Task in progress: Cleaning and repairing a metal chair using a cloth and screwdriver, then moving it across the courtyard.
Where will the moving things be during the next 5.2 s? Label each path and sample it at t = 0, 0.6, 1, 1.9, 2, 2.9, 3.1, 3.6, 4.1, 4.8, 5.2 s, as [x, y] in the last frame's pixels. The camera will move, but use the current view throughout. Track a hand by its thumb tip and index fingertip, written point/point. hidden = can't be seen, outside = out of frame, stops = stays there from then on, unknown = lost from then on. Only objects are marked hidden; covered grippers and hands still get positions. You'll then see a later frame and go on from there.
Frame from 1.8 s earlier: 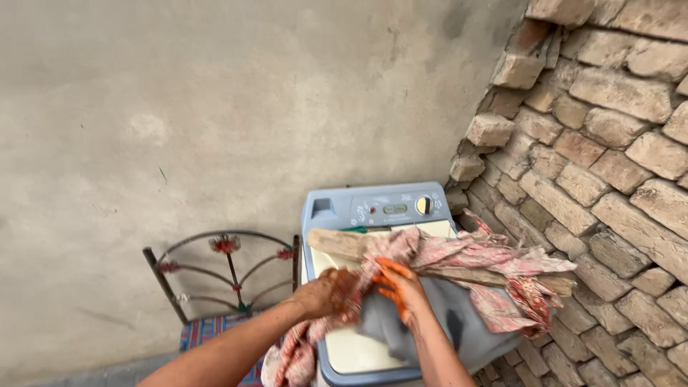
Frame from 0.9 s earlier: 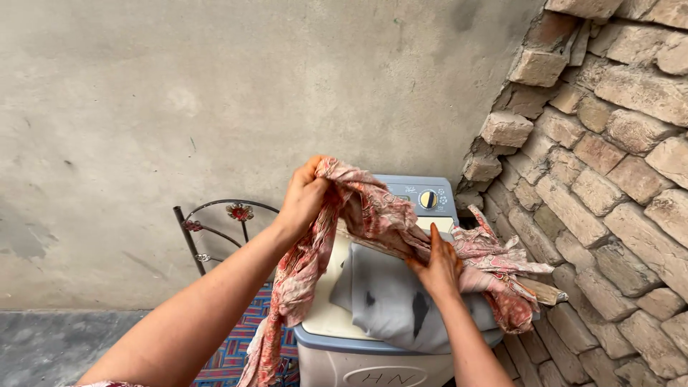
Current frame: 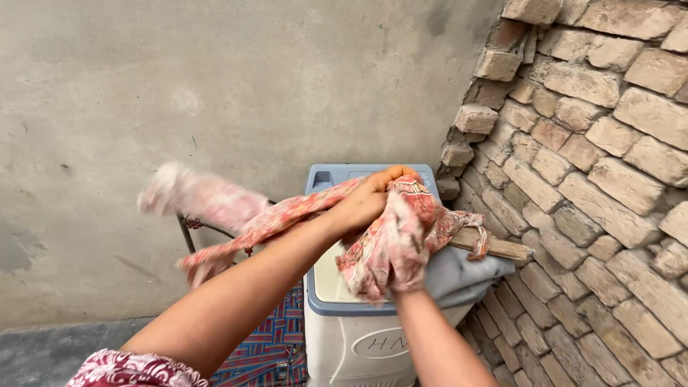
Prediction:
pink and red patterned cloth: [389, 231] [442, 193] [423, 149] [479, 186] [479, 186] [456, 213] [466, 211] [492, 201] [456, 193] [484, 189] [458, 204]
left hand: [410, 193]/[423, 183] [412, 182]/[412, 176] [411, 98]/[416, 87] [474, 234]/[447, 182] [464, 207]/[455, 179] [478, 168]/[485, 157] [484, 203]/[479, 157] [468, 232]/[439, 191] [431, 187]/[450, 150] [482, 236]/[443, 174] [454, 234]/[415, 200]
right hand: [390, 217]/[392, 196] [459, 182]/[443, 177] [515, 201]/[507, 192] [498, 173]/[478, 166] [498, 173]/[478, 164] [439, 214]/[440, 196] [464, 202]/[457, 195] [515, 193]/[487, 182] [474, 215]/[502, 176] [488, 185]/[494, 166] [488, 203]/[461, 193]

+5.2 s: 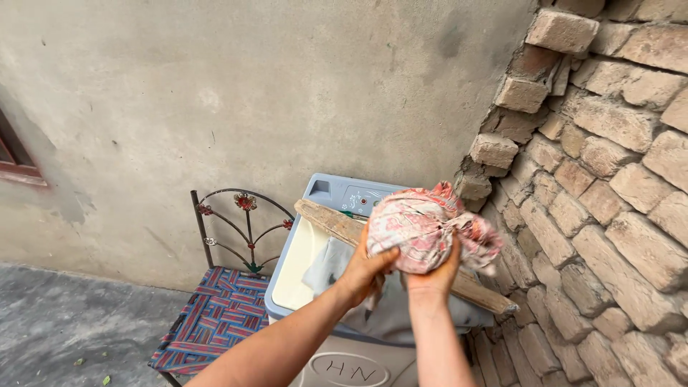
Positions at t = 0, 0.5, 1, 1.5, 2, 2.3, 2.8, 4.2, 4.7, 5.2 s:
pink and red patterned cloth: [421, 228] [322, 245] [350, 262] [373, 246] [339, 253] [354, 258] [365, 262] [346, 268] [378, 262] [408, 270]
left hand: [399, 256]/[379, 215] [324, 226]/[335, 190] [348, 269]/[348, 206] [332, 267]/[318, 242] [327, 233]/[320, 203] [354, 245]/[343, 209] [333, 317]/[327, 239] [283, 249]/[283, 252] [269, 235]/[270, 248] [256, 288]/[254, 284]
right hand: [455, 233]/[435, 219] [359, 266]/[416, 240] [337, 261]/[365, 234] [402, 257]/[390, 235] [347, 270]/[404, 241] [334, 263]/[356, 241] [388, 255]/[372, 243] [359, 284]/[360, 273] [403, 285]/[397, 274] [434, 292]/[427, 277]

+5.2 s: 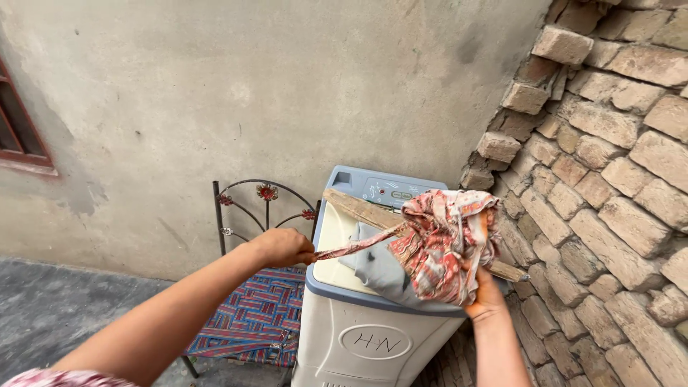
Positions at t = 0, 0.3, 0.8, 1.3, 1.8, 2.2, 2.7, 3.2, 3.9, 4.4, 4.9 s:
pink and red patterned cloth: [445, 243] [423, 253] [355, 269] [403, 255] [370, 264] [372, 268] [384, 262] [402, 259] [406, 263] [406, 263] [414, 250]
left hand: [313, 261]/[308, 258] [350, 282]/[341, 275] [378, 214]/[369, 215] [358, 266]/[344, 268] [382, 235]/[372, 226] [373, 251]/[380, 230] [376, 253]/[388, 239] [398, 245]/[397, 241] [409, 253]/[407, 249] [405, 256]/[414, 238] [421, 254]/[418, 248]
right hand: [465, 262]/[455, 251] [434, 261]/[437, 248] [383, 288]/[378, 246] [420, 265]/[423, 255] [379, 267]/[383, 256] [382, 267]/[383, 260] [393, 258]/[391, 252] [413, 258]/[413, 246] [422, 264]/[421, 246] [417, 262]/[416, 250] [419, 250]/[422, 240]

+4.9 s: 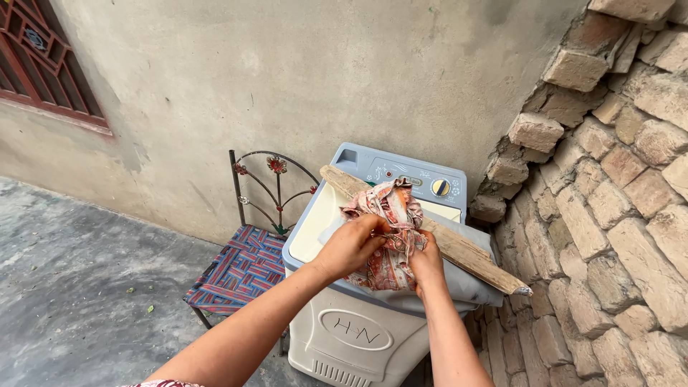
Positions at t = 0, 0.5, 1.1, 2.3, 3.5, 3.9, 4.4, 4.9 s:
pink and red patterned cloth: [387, 236] [363, 226] [370, 255] [377, 236] [385, 255] [384, 244] [413, 246] [401, 231]
left hand: [383, 240]/[383, 233] [405, 256]/[409, 248] [396, 207]/[398, 206] [389, 233]/[391, 224] [383, 247]/[380, 244] [398, 258]/[372, 259] [379, 221]/[381, 213] [365, 214]/[374, 195]
right hand: [398, 238]/[409, 229] [392, 256]/[395, 218] [379, 256]/[393, 223] [403, 265]/[414, 211] [400, 275]/[415, 223] [403, 272]/[415, 218] [427, 265]/[440, 223] [418, 260]/[421, 221]

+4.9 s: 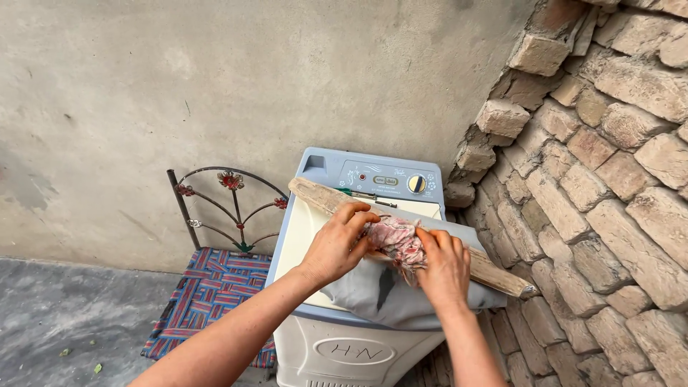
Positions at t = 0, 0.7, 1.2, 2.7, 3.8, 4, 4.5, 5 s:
pink and red patterned cloth: [394, 243] [379, 261] stops
green-handled metal cutter: [358, 195] [358, 195] [364, 196] [376, 166] [379, 175] [374, 183] [377, 212] [357, 225]
small steel wrench: [385, 203] [385, 203] [383, 205] [396, 199] [381, 214] [386, 207] [399, 185] [346, 205]
left hand: [367, 242]/[373, 219] [372, 226]/[371, 225] [356, 190]/[355, 191] [367, 172]/[364, 165] [377, 192]/[368, 184] [372, 200]/[369, 190] [351, 231]/[356, 230] [347, 209]/[360, 228]
right hand: [421, 274]/[418, 232] [421, 222]/[419, 210] [391, 202]/[390, 196] [407, 188]/[408, 186] [394, 213]/[394, 195] [400, 211]/[398, 196] [400, 201]/[392, 197] [362, 227]/[358, 212]

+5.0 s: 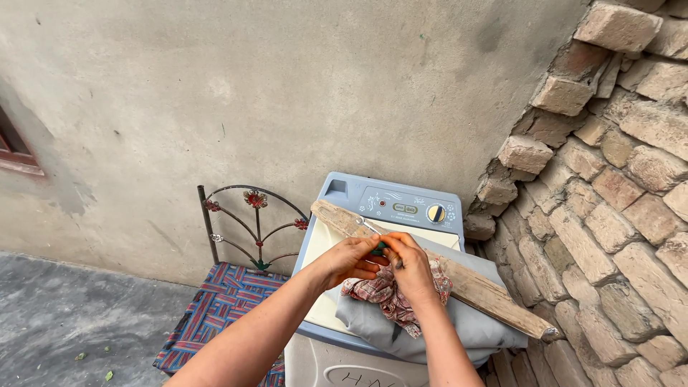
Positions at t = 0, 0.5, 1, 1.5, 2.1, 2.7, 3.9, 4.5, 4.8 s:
green-handled metal cutter: [382, 249] [375, 236] [378, 250] [358, 259] [350, 277] [304, 316] outside outside outside
small steel wrench: [372, 229] [373, 238] [366, 247] [370, 255] [360, 286] hidden outside outside outside
left hand: [373, 232]/[384, 252] [375, 243]/[379, 235] [378, 264]/[381, 244] [368, 262]/[368, 257] [365, 298]/[363, 282] [308, 331]/[307, 307] outside outside outside
right hand: [387, 251]/[383, 236] [390, 254]/[381, 250] [389, 260]/[387, 261] [387, 258]/[375, 266] [375, 262]/[360, 281] [301, 316]/[292, 317] outside outside outside

